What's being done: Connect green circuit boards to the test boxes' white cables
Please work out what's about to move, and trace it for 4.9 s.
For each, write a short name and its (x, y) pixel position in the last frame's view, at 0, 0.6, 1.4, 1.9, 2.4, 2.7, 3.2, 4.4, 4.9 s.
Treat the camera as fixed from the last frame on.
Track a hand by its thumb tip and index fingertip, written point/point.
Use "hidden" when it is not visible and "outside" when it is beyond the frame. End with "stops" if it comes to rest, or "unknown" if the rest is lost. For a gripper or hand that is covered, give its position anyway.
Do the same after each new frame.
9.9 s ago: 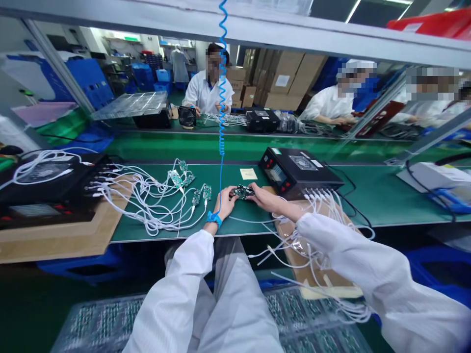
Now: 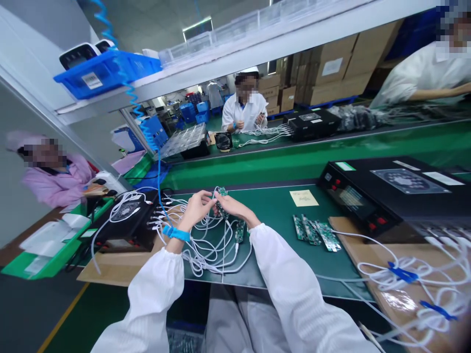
green circuit board: (240, 230) (248, 223) (248, 221) (253, 217) (261, 218) (256, 220) (245, 216) hidden hidden
green circuit board: (229, 233) (229, 233) (229, 233) (229, 233) (229, 233) (229, 233) hidden (235, 227) (237, 207)
white test cables: (206, 240) (206, 240) (206, 240) (198, 228) (200, 231) (199, 234) (195, 233) (201, 230) (200, 233)
left hand: (215, 199)/(212, 196) (224, 204)/(224, 203) (244, 206)/(244, 212) (241, 199)/(244, 208) (255, 233)/(250, 245) (249, 229)/(248, 240) (244, 228)/(244, 228) (227, 242)/(223, 258) (246, 290)/(240, 269)
right hand: (210, 188)/(213, 209) (251, 221)/(253, 218) (245, 192)/(246, 214) (263, 199)/(255, 214) (273, 197)/(263, 212) (257, 200)/(261, 213) (243, 201)/(252, 210) (231, 221)/(243, 218) (230, 205)/(235, 205)

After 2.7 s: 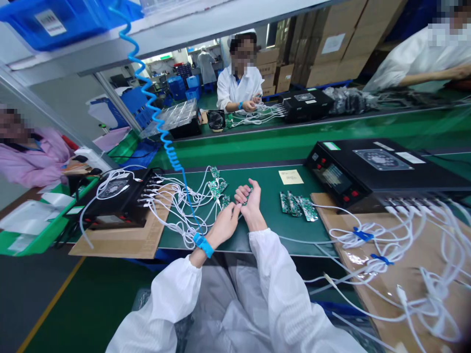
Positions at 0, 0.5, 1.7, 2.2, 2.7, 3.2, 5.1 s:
green circuit board: (247, 196) (236, 193) hidden hidden hidden hidden hidden
green circuit board: (224, 201) hidden (226, 204) (219, 187) (226, 205) (225, 212) (217, 204)
left hand: (240, 205)/(238, 215) (235, 204)/(235, 205) (219, 216)/(215, 230) (235, 255)/(230, 239) (221, 208)/(219, 212) (234, 199)/(227, 210) (221, 197)/(215, 207)
right hand: (248, 179)/(251, 191) (235, 180)/(243, 188) (223, 199)/(234, 196) (223, 181)/(227, 181) (223, 194)/(227, 205) (235, 188)/(226, 204) (240, 175)/(228, 192)

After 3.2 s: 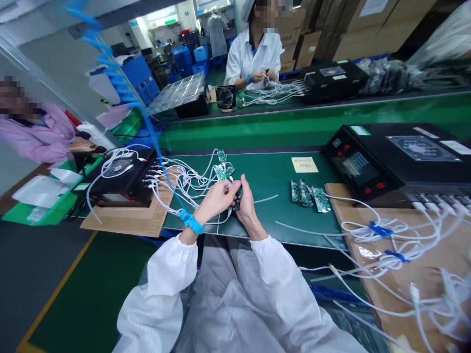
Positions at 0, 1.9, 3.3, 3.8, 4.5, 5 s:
green circuit board: (237, 196) (237, 183) hidden hidden hidden hidden
green circuit board: (220, 172) (220, 172) (222, 169) (225, 173) (221, 178) (238, 170)
white test cables: (193, 188) (190, 189) (193, 185) (202, 203) stops
left hand: (242, 184)/(233, 195) (228, 182)/(221, 191) (229, 195)/(226, 191) (218, 165)/(217, 166) (215, 170)/(215, 176) (219, 175)/(217, 184)
right hand: (243, 172)/(232, 188) (250, 158)/(236, 177) (217, 171)/(222, 168) (222, 154)/(218, 167) (212, 159)/(216, 177) (239, 147)/(238, 163)

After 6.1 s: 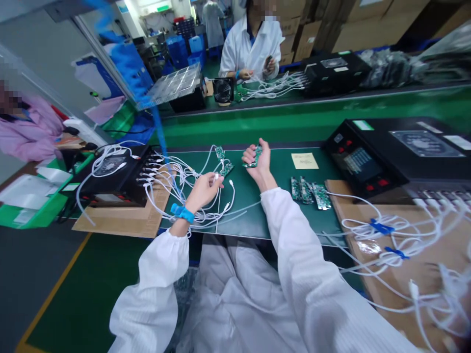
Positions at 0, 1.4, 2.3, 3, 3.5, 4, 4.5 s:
green circuit board: (255, 157) (243, 165) hidden hidden hidden hidden hidden
green circuit board: (226, 169) (225, 162) (226, 160) (228, 159) (234, 162) (252, 156) (239, 159)
white test cables: (199, 201) (201, 204) (198, 207) (187, 188) (199, 195) (199, 205) (203, 204)
left hand: (224, 179)/(221, 184) (223, 155)/(224, 154) (217, 153)/(217, 159) (216, 138)/(216, 152) (226, 171)/(225, 173) (211, 175)/(208, 177) (232, 169)/(226, 159)
right hand: (263, 134)/(258, 149) (243, 141)/(234, 150) (220, 149)/(216, 160) (234, 146)/(228, 159) (242, 149)/(236, 155) (259, 139)/(256, 148) (234, 145)/(238, 150)

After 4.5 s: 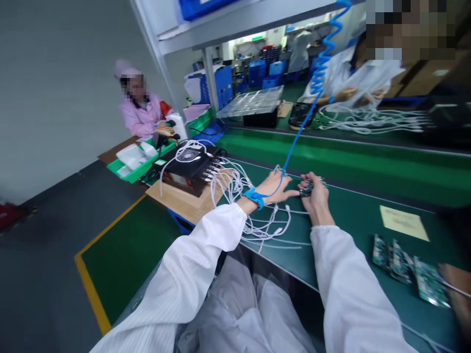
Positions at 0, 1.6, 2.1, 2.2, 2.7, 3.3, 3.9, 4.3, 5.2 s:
left hand: (296, 194)/(289, 182) (292, 169)/(283, 177) (303, 179)/(296, 185) (302, 178)/(296, 184) (296, 171)/(287, 174) (306, 148)/(293, 177) (341, 157)/(310, 187) (339, 156)/(306, 185) (298, 175)/(284, 185)
right hand: (305, 170)/(307, 177) (289, 173)/(289, 173) (303, 171)/(295, 177) (304, 171)/(295, 178) (302, 171)/(294, 180) (303, 172)/(293, 181) unknown

